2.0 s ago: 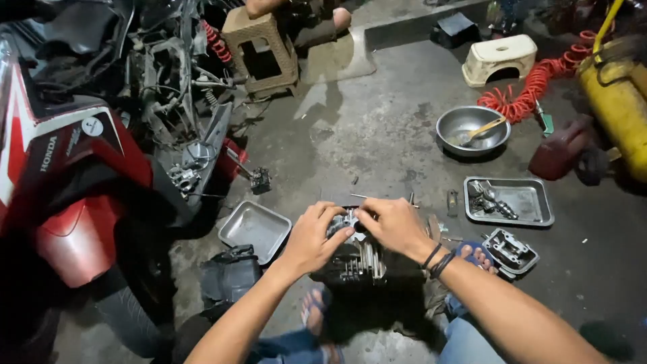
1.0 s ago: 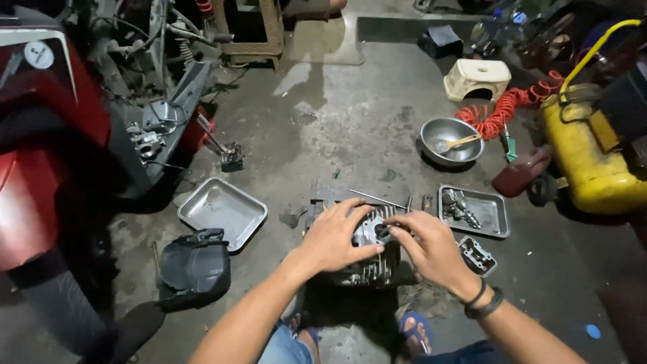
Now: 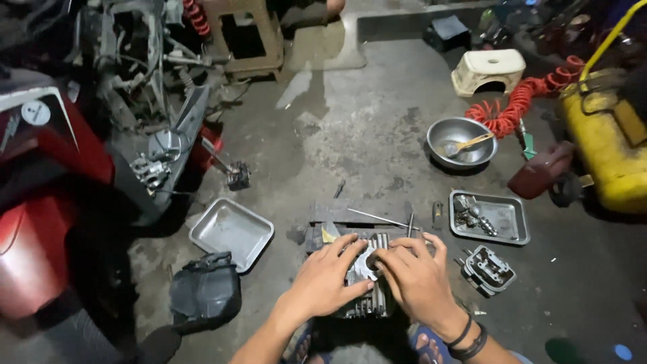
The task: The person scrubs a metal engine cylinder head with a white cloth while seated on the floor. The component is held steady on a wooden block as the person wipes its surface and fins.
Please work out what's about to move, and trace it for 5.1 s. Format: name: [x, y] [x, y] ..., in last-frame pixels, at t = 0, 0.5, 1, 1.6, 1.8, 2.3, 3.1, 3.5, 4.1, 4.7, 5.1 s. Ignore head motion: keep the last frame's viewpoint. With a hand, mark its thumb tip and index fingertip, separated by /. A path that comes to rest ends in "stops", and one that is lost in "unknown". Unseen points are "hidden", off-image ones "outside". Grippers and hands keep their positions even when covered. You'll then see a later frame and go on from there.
left hand: [369, 286]/[360, 241] [371, 300]/[363, 247] [369, 305]/[362, 246] [373, 305]/[363, 248] stops
right hand: [381, 265]/[377, 253] [374, 276]/[368, 263] [373, 278]/[368, 262] [379, 276]/[371, 260] [382, 275]/[371, 259] [378, 275]/[370, 259] [378, 267]/[374, 254] [379, 271]/[374, 255] stops

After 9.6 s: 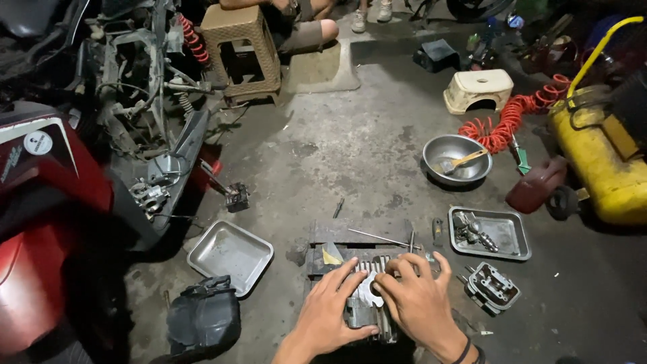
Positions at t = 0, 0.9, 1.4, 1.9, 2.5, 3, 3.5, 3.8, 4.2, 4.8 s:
right hand: [377, 286]/[378, 279] [369, 289]/[374, 285] [373, 291]/[382, 289] [374, 293]/[383, 292] [372, 292]/[382, 292] [371, 291]/[385, 291] [370, 292]/[380, 290] [370, 291]/[383, 290] [375, 291]/[382, 288] [370, 297]/[380, 294]

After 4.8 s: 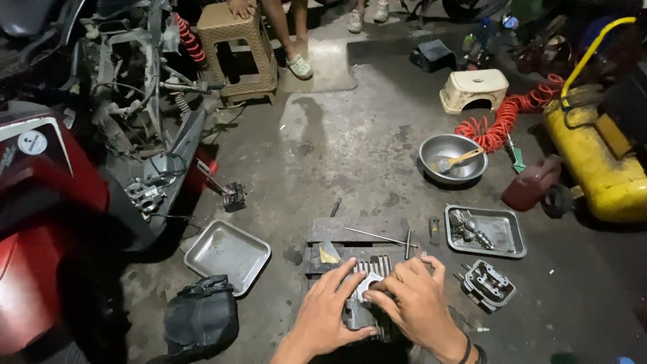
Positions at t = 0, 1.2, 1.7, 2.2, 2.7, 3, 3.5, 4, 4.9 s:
left hand: [374, 331]/[363, 272] [374, 333]/[363, 274] [375, 333]/[363, 274] [376, 331]/[363, 272] [377, 331]/[364, 272] [377, 333]/[366, 274] [376, 330]/[364, 272] [371, 327]/[358, 271] outside/[468, 320]
right hand: [368, 295]/[378, 293] [365, 291]/[380, 290] [371, 294]/[381, 294] [369, 294]/[381, 291] [369, 295]/[378, 292] [369, 296]/[378, 294] [366, 291]/[380, 289] [371, 292]/[387, 291] [373, 293]/[375, 262]

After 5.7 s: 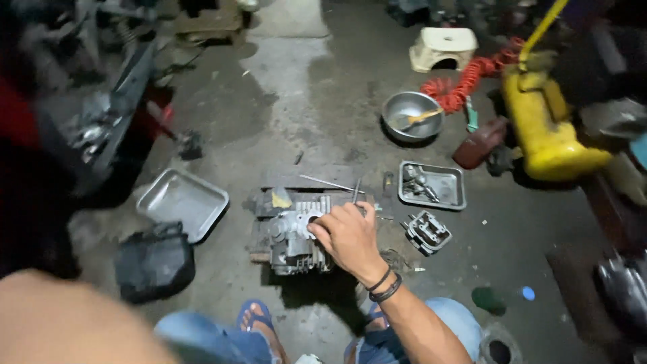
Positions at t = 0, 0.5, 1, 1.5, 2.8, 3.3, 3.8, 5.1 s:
right hand: [311, 225]/[319, 226] [309, 224]/[311, 224] [305, 231]/[303, 223] [301, 227]/[309, 222] [308, 220]/[318, 218] [310, 218]/[313, 217] [307, 220]/[319, 220] [308, 219]/[319, 217]

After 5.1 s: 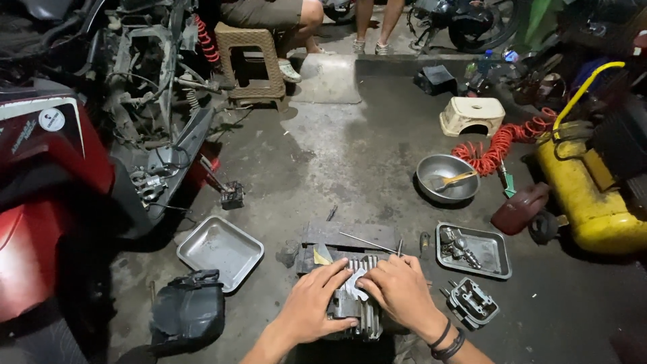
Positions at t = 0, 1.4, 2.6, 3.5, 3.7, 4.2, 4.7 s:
right hand: [359, 283]/[370, 282] [359, 286]/[367, 284] [366, 297]/[370, 290] [362, 291]/[368, 285] [360, 292]/[368, 285] [356, 286]/[363, 283] [363, 287]/[367, 284]

